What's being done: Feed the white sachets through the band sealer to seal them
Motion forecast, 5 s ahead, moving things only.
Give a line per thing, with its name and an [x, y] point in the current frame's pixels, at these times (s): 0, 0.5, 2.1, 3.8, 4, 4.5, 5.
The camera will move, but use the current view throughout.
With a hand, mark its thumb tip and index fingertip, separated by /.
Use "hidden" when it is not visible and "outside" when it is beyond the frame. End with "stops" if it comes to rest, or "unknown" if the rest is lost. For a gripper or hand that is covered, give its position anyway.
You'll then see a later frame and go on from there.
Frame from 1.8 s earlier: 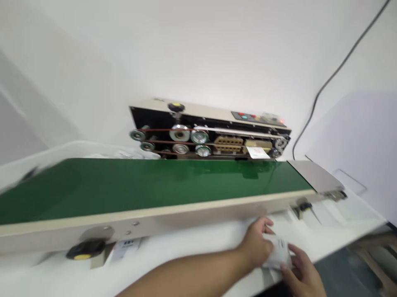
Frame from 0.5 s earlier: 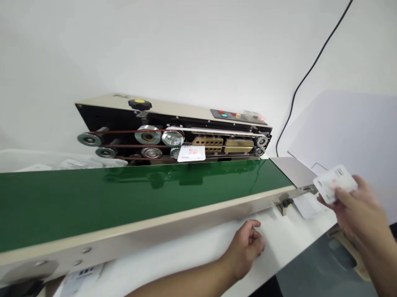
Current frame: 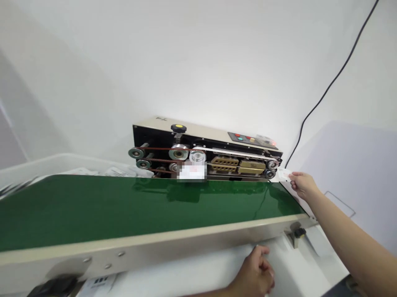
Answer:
white printed sachet: [284, 175] [275, 176] [179, 169] [179, 169] [179, 169] hidden hidden
stack of white sachets: hidden hidden hidden hidden [339, 235] outside [291, 280]
left hand: [277, 274]/[270, 254] [276, 284]/[271, 254] [279, 281]/[269, 256] [276, 268]/[268, 252] [276, 268]/[268, 252] [277, 264]/[269, 252] outside/[287, 264]
right hand: [288, 175]/[292, 172] [279, 176]/[283, 173] [348, 214]/[348, 216] unknown

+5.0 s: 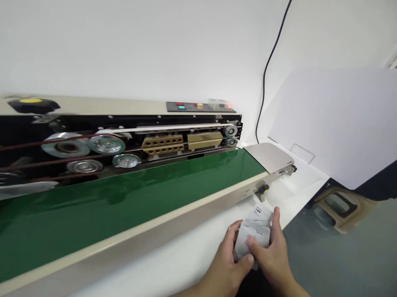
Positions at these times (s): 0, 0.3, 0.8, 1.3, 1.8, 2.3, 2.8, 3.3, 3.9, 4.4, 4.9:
stack of white sachets: [254, 234] [247, 232] [240, 223] [244, 226] [242, 226] stops
white printed sachet: hidden hidden hidden hidden [254, 212] [295, 212] [254, 137] [241, 140] [229, 142] stops
left hand: [256, 256]/[249, 223] [254, 250]/[245, 222] [241, 237]/[238, 225] [243, 242]/[242, 229] [243, 241]/[242, 227] [242, 242]/[240, 231] [238, 244]/[238, 233] [239, 244]/[237, 234] [241, 243]/[238, 233] stops
right hand: [250, 236]/[275, 208] [244, 235]/[261, 208] [252, 216]/[250, 208] [254, 214]/[253, 214] [255, 213]/[254, 210] [289, 208]/[289, 202] [257, 139]/[258, 136] [247, 140]/[246, 140] [244, 141]/[248, 138] [251, 217]/[249, 217] [249, 220]/[251, 219]

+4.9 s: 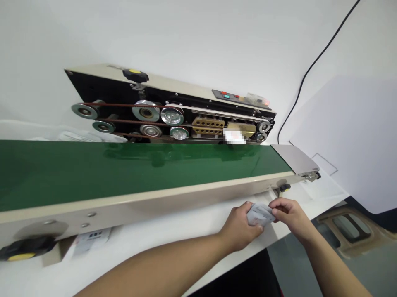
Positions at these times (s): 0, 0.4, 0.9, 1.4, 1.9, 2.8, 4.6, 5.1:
white printed sachet: hidden hidden [267, 204] [271, 202] [275, 205] [278, 133] [64, 127] [64, 127]
right hand: [270, 209]/[270, 210] [272, 203]/[273, 209] [274, 204]/[278, 209] [284, 200]/[285, 205] [282, 205]/[282, 208] [292, 145]/[289, 146] [282, 225]/[279, 219] [276, 216]/[274, 223]

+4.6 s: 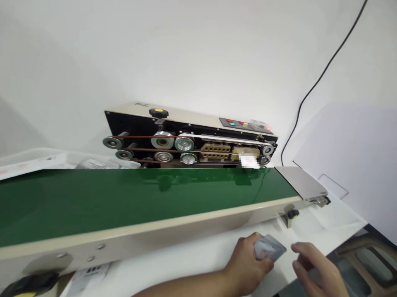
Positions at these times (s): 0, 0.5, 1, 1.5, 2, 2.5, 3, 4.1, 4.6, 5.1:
white printed sachet: hidden hidden [283, 238] [331, 225] [280, 161] [271, 159] [80, 168] stops
white printed sachet: hidden hidden hidden hidden hidden hidden hidden [286, 220] [294, 237] [306, 266]
right hand: [295, 260]/[291, 252] [288, 249]/[286, 258] [288, 244]/[287, 249] [339, 226]/[339, 238] [288, 160]/[288, 161] [278, 159]/[279, 158] [280, 157]/[282, 156] [302, 214]/[303, 223] unknown

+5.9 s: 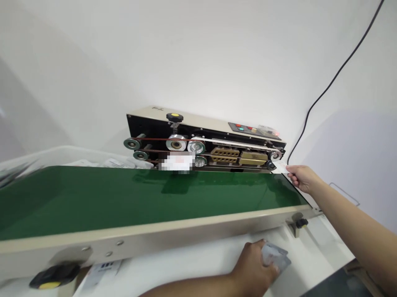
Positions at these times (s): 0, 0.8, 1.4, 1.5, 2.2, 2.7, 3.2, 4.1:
white printed sachet: [281, 167] [247, 164] stops
white printed sachet: hidden hidden hidden hidden [284, 251] [292, 254] [311, 179] [279, 167]
left hand: [275, 270]/[275, 262] [279, 272]/[278, 265] [277, 272]/[277, 265] [276, 269]/[276, 265] [277, 261]/[276, 262] [277, 263]/[278, 267] [274, 266]/[272, 266] [274, 266]/[273, 268]
right hand: [285, 168]/[286, 169] [293, 246]/[289, 241] [288, 251]/[291, 267] [288, 249]/[289, 262] [283, 254]/[277, 253] [288, 260]/[285, 258] [312, 182]/[313, 183] [284, 166]/[285, 167]

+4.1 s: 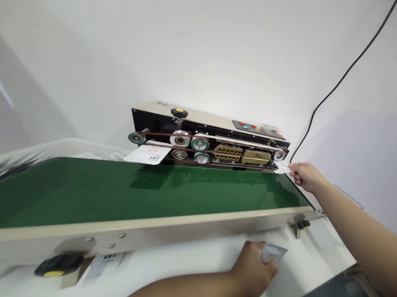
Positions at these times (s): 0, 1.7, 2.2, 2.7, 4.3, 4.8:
white printed sachet: [282, 167] [128, 154] stops
left hand: [274, 267]/[273, 268] [275, 271]/[273, 260] [275, 270]/[274, 248] [281, 277]/[274, 245] [275, 258]/[271, 246] [272, 257]/[271, 245]

